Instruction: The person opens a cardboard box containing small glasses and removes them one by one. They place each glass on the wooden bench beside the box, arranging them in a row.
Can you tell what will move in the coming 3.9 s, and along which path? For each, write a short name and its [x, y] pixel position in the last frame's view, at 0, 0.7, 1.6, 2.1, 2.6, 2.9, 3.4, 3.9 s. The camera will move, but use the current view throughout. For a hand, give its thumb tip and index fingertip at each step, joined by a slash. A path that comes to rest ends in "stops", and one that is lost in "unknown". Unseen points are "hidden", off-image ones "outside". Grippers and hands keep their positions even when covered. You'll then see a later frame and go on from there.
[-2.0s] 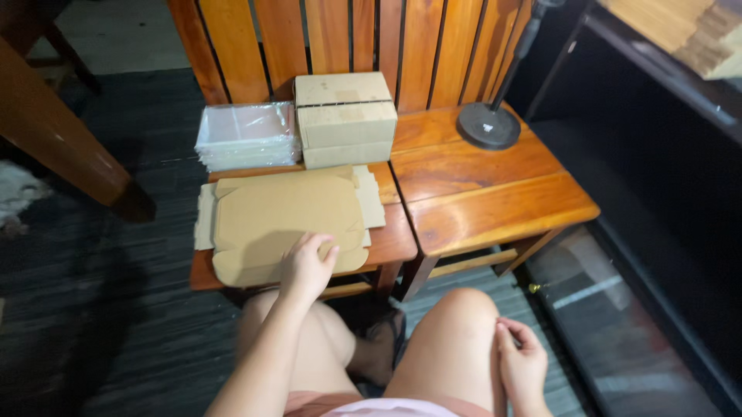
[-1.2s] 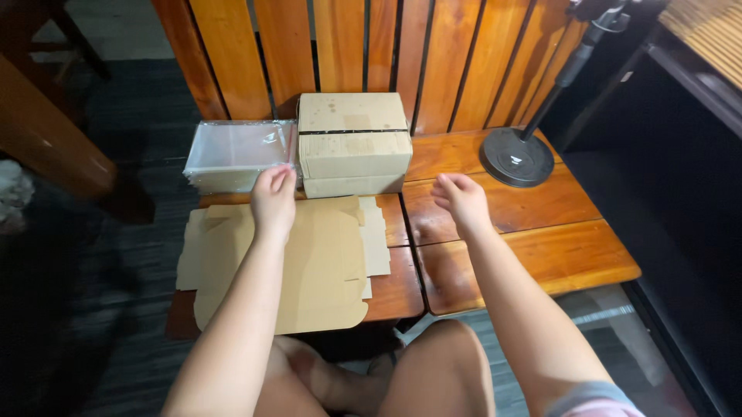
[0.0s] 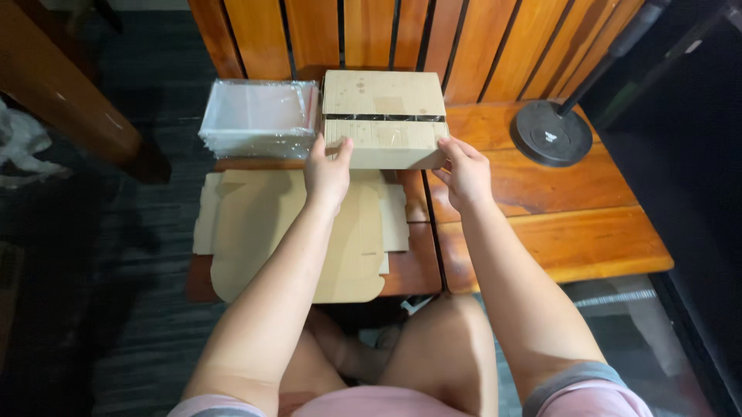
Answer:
cardboard box with dividers: [384, 118] [428, 218] [446, 248] [446, 242] [446, 244] [445, 246] [440, 239] [438, 237]
left hand: [347, 140]/[321, 135] [394, 264]/[359, 247] [419, 296]/[387, 273] [416, 288]/[383, 263] [408, 276]/[390, 255] [410, 261]/[404, 235] [407, 169]/[395, 149] [390, 171]/[381, 159]
right hand: [441, 138]/[445, 137] [495, 252]/[498, 240] [511, 281]/[514, 269] stops

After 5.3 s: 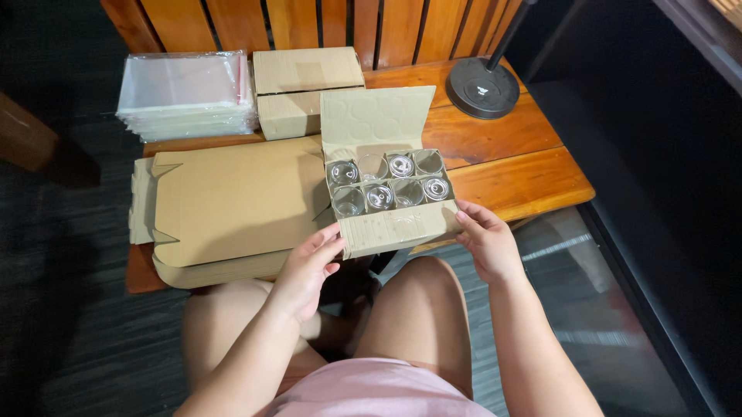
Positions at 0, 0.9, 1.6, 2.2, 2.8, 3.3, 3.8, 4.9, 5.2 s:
left hand: [345, 238]/[338, 223] [343, 270]/[345, 258] [329, 330]/[353, 334] [353, 320]/[363, 319] [356, 318]/[365, 319] [357, 319]/[365, 319] [358, 289]/[359, 278] [443, 235]/[428, 214] [446, 235]/[433, 207]
right hand: [453, 212]/[456, 201] [482, 235]/[479, 230] [473, 295]/[472, 293] [456, 296]/[454, 286] [455, 295]/[453, 286] [455, 295]/[454, 286] [484, 260]/[486, 251] [453, 237]/[454, 204] [449, 237]/[454, 204]

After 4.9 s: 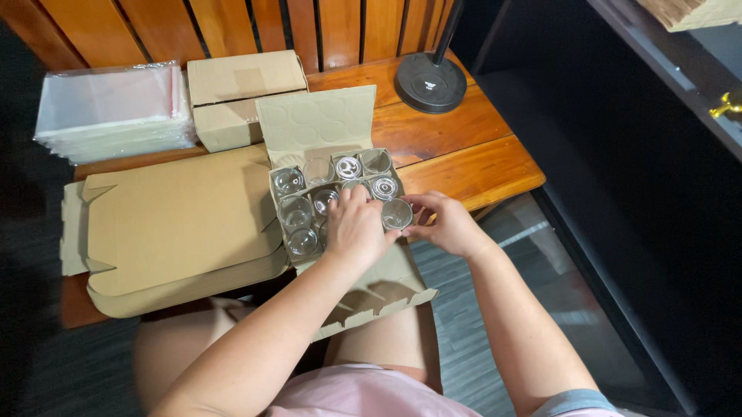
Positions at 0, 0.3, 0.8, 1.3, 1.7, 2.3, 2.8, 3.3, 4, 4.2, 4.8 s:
small clear glass: [397, 214] [397, 215] [407, 196] [460, 165] [479, 135] [486, 102] stops
left hand: [394, 234]/[378, 214] [397, 233]/[382, 206] [416, 216]/[404, 180] [467, 175]/[453, 148] [489, 146]/[472, 129] [490, 121]/[483, 107] [488, 123]/[488, 98] [474, 126]/[464, 108] [349, 184]/[351, 165] [338, 215]/[340, 198] [361, 232]/[358, 211]
right hand: [406, 235]/[404, 201] [401, 235]/[403, 201] [416, 218]/[422, 180] [448, 193]/[473, 147] [466, 149]/[495, 124] [474, 110]/[500, 94] [477, 106]/[502, 92] [478, 116]/[508, 103] [422, 202]/[433, 182] [389, 225]/[393, 198] [365, 239]/[370, 202]

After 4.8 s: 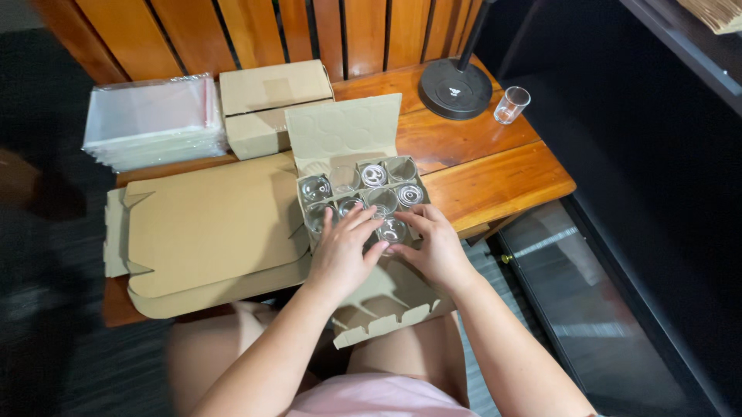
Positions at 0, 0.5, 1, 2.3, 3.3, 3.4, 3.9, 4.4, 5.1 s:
small clear glass: [392, 233] [392, 233] [392, 233] [392, 233] [392, 230] [392, 231] [396, 228] [419, 209] [457, 203]
left hand: [386, 244]/[383, 223] [385, 243]/[379, 221] [386, 244]/[379, 221] [387, 244]/[380, 221] [383, 234]/[381, 221] [382, 234]/[380, 222] [381, 229]/[384, 221] [408, 214]/[403, 189] [458, 208]/[438, 195]
right hand: [390, 250]/[395, 214] [391, 249]/[394, 214] [391, 249]/[395, 214] [391, 248]/[395, 214] [392, 250]/[397, 214] [392, 251]/[397, 215] [394, 248]/[402, 214] [421, 226]/[438, 191] [447, 226]/[479, 190]

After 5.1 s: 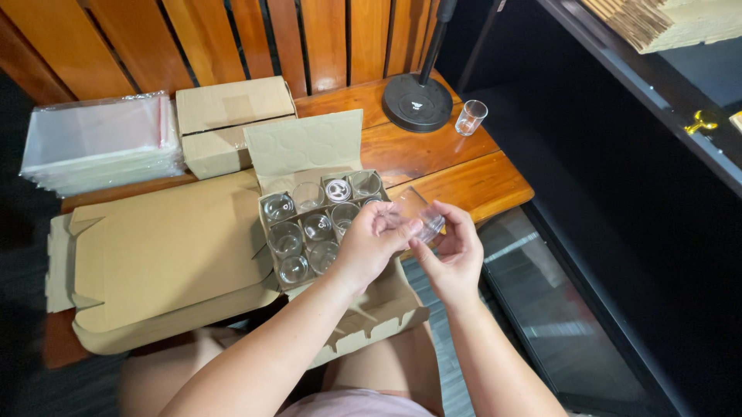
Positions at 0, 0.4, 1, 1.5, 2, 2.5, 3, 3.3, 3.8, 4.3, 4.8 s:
small clear glass: [417, 217] [424, 203] [451, 154] [454, 132] [453, 125] stops
left hand: [417, 222]/[399, 209] [429, 218]/[411, 190] [457, 169]/[446, 147] [457, 150]/[447, 139] [454, 144]/[444, 133] [459, 141]/[446, 128] [452, 148]/[435, 136] [417, 159]/[415, 146] [319, 246]/[320, 227] [314, 272]/[314, 246] [318, 270]/[315, 242]
right hand: [408, 240]/[437, 203] [419, 224]/[442, 197] [444, 172]/[464, 150] [442, 142]/[463, 130] [445, 133]/[464, 124] [446, 133]/[463, 125] [451, 143]/[472, 132] [442, 166]/[456, 155] [366, 247]/[365, 221] [343, 269]/[338, 238] [344, 262]/[340, 237]

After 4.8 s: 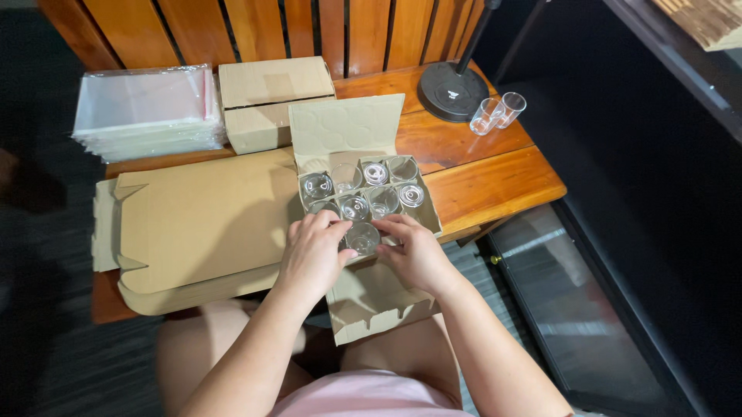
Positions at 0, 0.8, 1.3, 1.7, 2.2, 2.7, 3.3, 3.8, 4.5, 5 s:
small clear glass: [362, 239] [362, 240] [362, 238] [360, 239] [360, 238] [376, 227] [428, 207] [473, 162] [470, 127] [467, 122]
left hand: [351, 256]/[348, 227] [353, 258]/[346, 229] [353, 257]/[345, 229] [350, 259]/[345, 228] [353, 258]/[347, 229] [373, 249]/[370, 208] [432, 226]/[424, 182] [472, 179]/[468, 145] [472, 144]/[460, 125] [473, 136]/[456, 125]
right hand: [378, 250]/[375, 224] [380, 253]/[376, 225] [376, 255]/[374, 223] [375, 254]/[375, 224] [376, 253]/[375, 225] [376, 250]/[390, 213] [414, 229]/[445, 193] [458, 177]/[493, 151] [458, 137]/[481, 123] [462, 128]/[482, 117]

